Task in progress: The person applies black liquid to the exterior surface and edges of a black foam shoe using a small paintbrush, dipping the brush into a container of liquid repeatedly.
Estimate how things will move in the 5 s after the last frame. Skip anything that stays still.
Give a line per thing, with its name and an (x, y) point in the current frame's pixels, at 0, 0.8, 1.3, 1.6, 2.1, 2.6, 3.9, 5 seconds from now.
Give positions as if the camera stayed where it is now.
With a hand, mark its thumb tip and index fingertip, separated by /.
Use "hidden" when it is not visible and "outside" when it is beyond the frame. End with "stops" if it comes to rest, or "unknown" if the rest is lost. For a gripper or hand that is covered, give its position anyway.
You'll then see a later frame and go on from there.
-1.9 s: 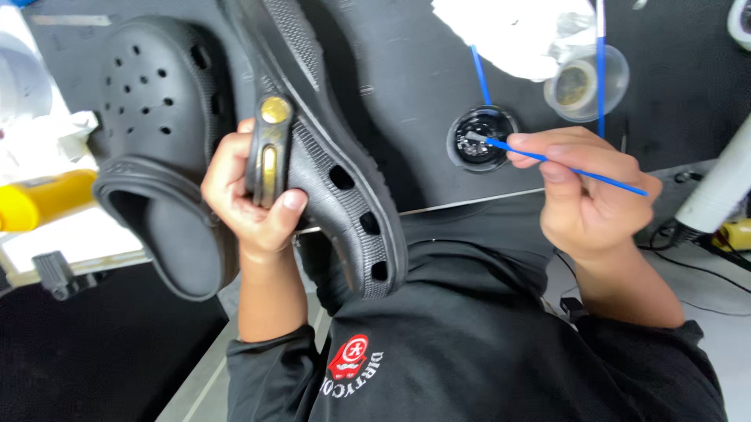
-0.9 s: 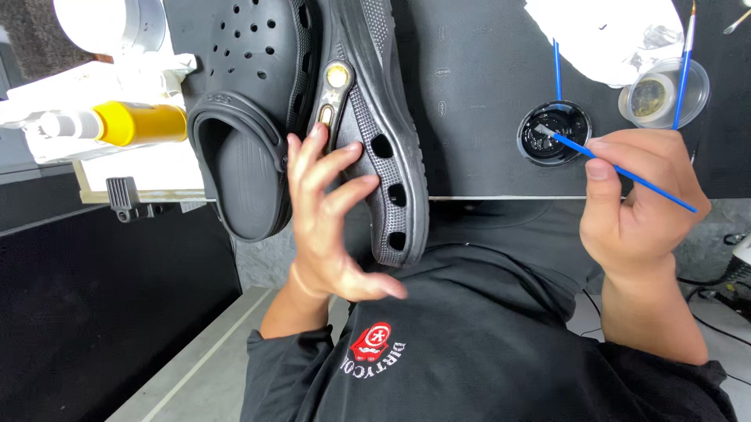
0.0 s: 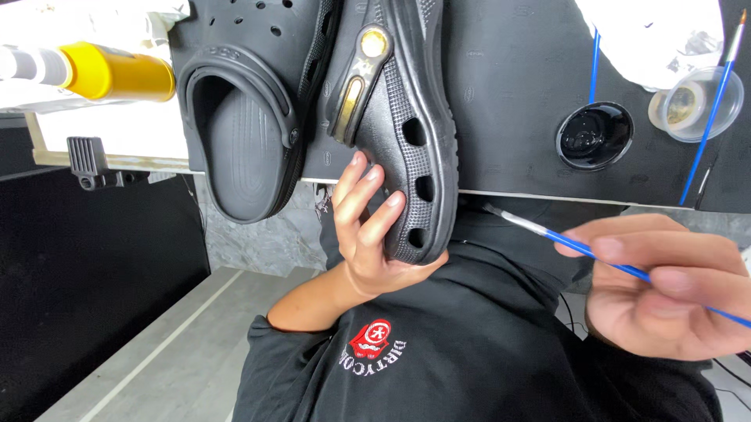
black foam clog with gold-trimmed strap: (397, 96) (408, 100) (408, 100) (408, 99) (410, 97) (406, 99) (411, 99) (416, 98)
blue flat-tipped paintbrush: (628, 270) (594, 294) (581, 300) (596, 281) (601, 289) (593, 282) (585, 317) (565, 297)
right hand: (680, 300)/(682, 262) (559, 279)/(583, 273) (552, 274)/(577, 287) (548, 252)/(579, 257) (562, 264)/(588, 268) (553, 251)/(589, 261) (573, 334)/(579, 306) (540, 286)/(553, 280)

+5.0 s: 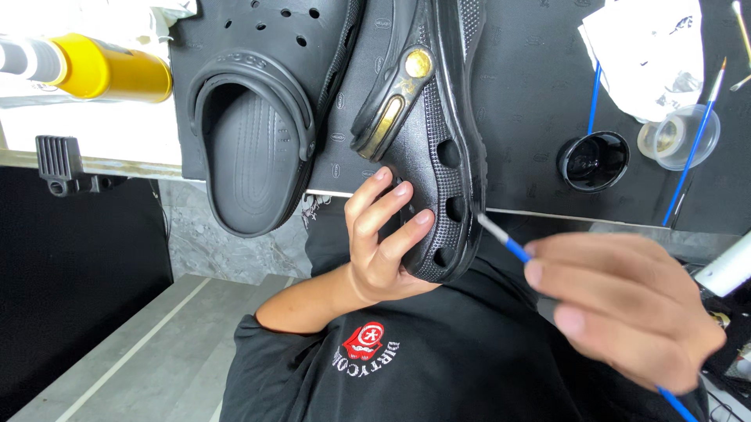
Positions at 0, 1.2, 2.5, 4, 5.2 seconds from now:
black foam clog with gold-trimmed strap: (432, 116) (433, 116) (434, 116) (416, 110) (415, 111)
blue flat-tipped paintbrush: (587, 316) (599, 286) (596, 349) (687, 211) (622, 218)
left hand: (461, 240)/(427, 215) (465, 242)/(430, 215) (467, 243)/(430, 215) (440, 230)/(421, 211) (447, 232)/(420, 211)
right hand: (557, 305)/(580, 302) (544, 264)/(567, 256) (552, 336)/(562, 320) (676, 200)/(680, 192) (612, 203)/(612, 194)

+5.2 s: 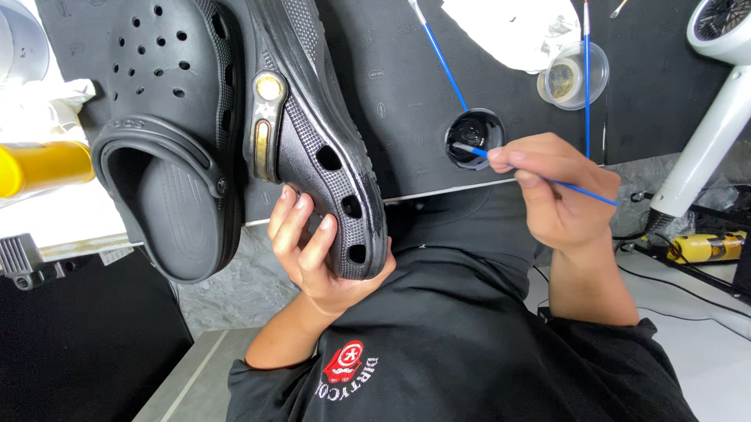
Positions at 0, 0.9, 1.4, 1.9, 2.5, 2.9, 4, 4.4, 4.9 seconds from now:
blue flat-tipped paintbrush: (534, 175) (586, 206) (488, 344) (491, 349) (497, 308) (500, 302) (444, 359) (460, 334) (462, 329)
left hand: (384, 230)/(331, 220) (378, 228)/(327, 215) (396, 237)/(327, 220) (386, 225)/(324, 218) (382, 228)/(325, 218) (384, 225)/(325, 219) (402, 237)/(326, 219) (392, 228)/(328, 218) (396, 234)/(331, 217)
right hand: (523, 162)/(516, 154) (608, 208)/(605, 190) (479, 338)/(488, 328) (492, 356)/(487, 337) (465, 303)/(481, 294) (464, 297)/(482, 288) (432, 364)/(438, 350) (442, 328)/(445, 318) (441, 323)/(437, 313)

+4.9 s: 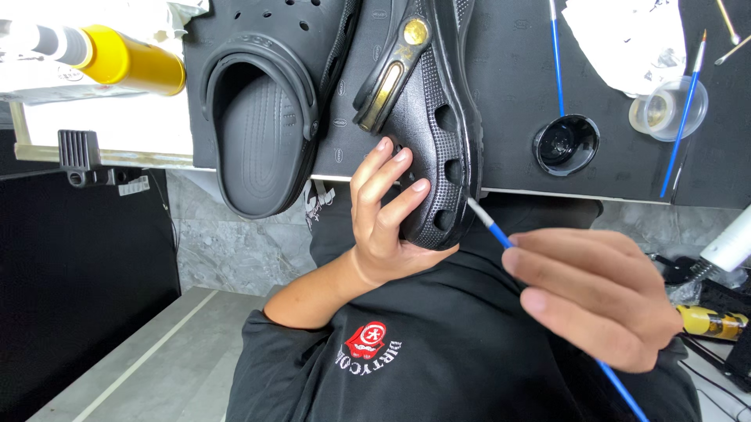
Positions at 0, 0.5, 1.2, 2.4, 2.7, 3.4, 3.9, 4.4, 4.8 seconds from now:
blue flat-tipped paintbrush: (557, 308) (570, 298) (610, 230) (622, 280) (587, 277) (588, 294) (607, 252) (552, 327) (602, 262)
right hand: (528, 301)/(538, 287) (535, 292)/(548, 271) (595, 240)/(621, 211) (570, 264)/(610, 258) (546, 268)/(571, 250) (551, 276)/(574, 257) (561, 223)/(591, 204) (537, 336)/(564, 321) (561, 235)/(589, 221)

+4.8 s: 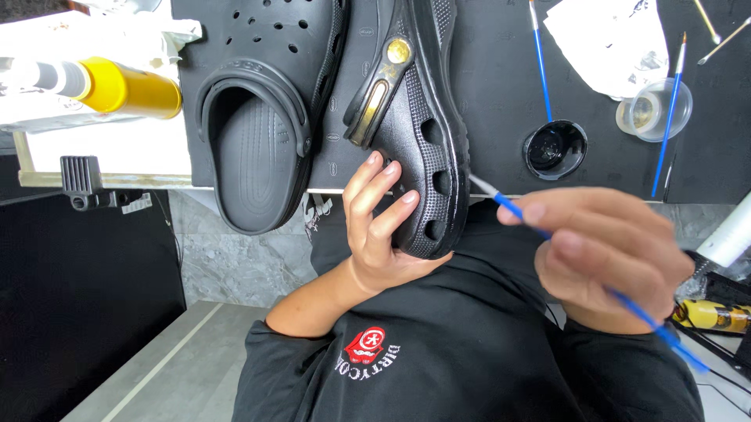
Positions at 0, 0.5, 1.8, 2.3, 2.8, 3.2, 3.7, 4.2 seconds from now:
black foam clog with gold-trimmed strap: (413, 100) (413, 97) (417, 95) (416, 107) (418, 105) (421, 115) (416, 112) (409, 97)
blue flat-tipped paintbrush: (583, 270) (551, 329) (641, 180) (602, 177) (602, 171) (597, 167) (607, 164) (594, 311)
left hand: (453, 224)/(412, 195) (456, 224)/(413, 191) (407, 218)/(388, 196) (414, 228)/(390, 214) (412, 226)/(389, 213) (413, 231)/(396, 216) (424, 226)/(392, 205) (419, 228)/(385, 206)
right hand: (544, 244)/(567, 230) (532, 320)/(564, 326) (632, 160)/(634, 153) (591, 158)/(593, 153) (591, 151)/(591, 140) (589, 152)/(587, 138) (600, 153)/(602, 142) (625, 337)/(630, 303)

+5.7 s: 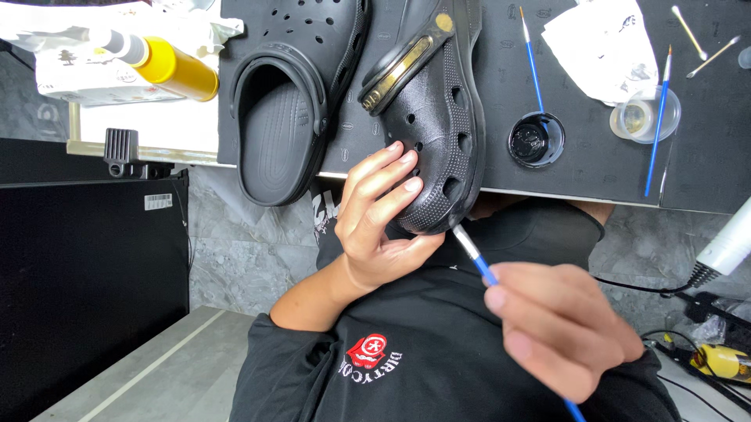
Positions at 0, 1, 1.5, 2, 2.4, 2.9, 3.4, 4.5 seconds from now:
black foam clog with gold-trimmed strap: (432, 88) (432, 87) (432, 87) (446, 97) (459, 100) stops
blue flat-tipped paintbrush: (516, 319) (535, 324) (542, 313) (623, 315) (566, 344) (567, 340) (560, 343) (534, 346)
left hand: (444, 215)/(415, 178) (442, 216)/(409, 179) (443, 209)/(412, 176) (457, 199)/(425, 153) (486, 209)/(447, 163) (481, 206)/(454, 165) (488, 219)/(453, 171) (492, 226)/(458, 173)
right hand: (496, 292)/(526, 320) (511, 304)/(545, 332) (521, 300)/(559, 324) (658, 361)/(655, 316) (569, 386)/(601, 356) (557, 351)/(597, 357) (569, 391)/(601, 358) (543, 387)/(570, 370)

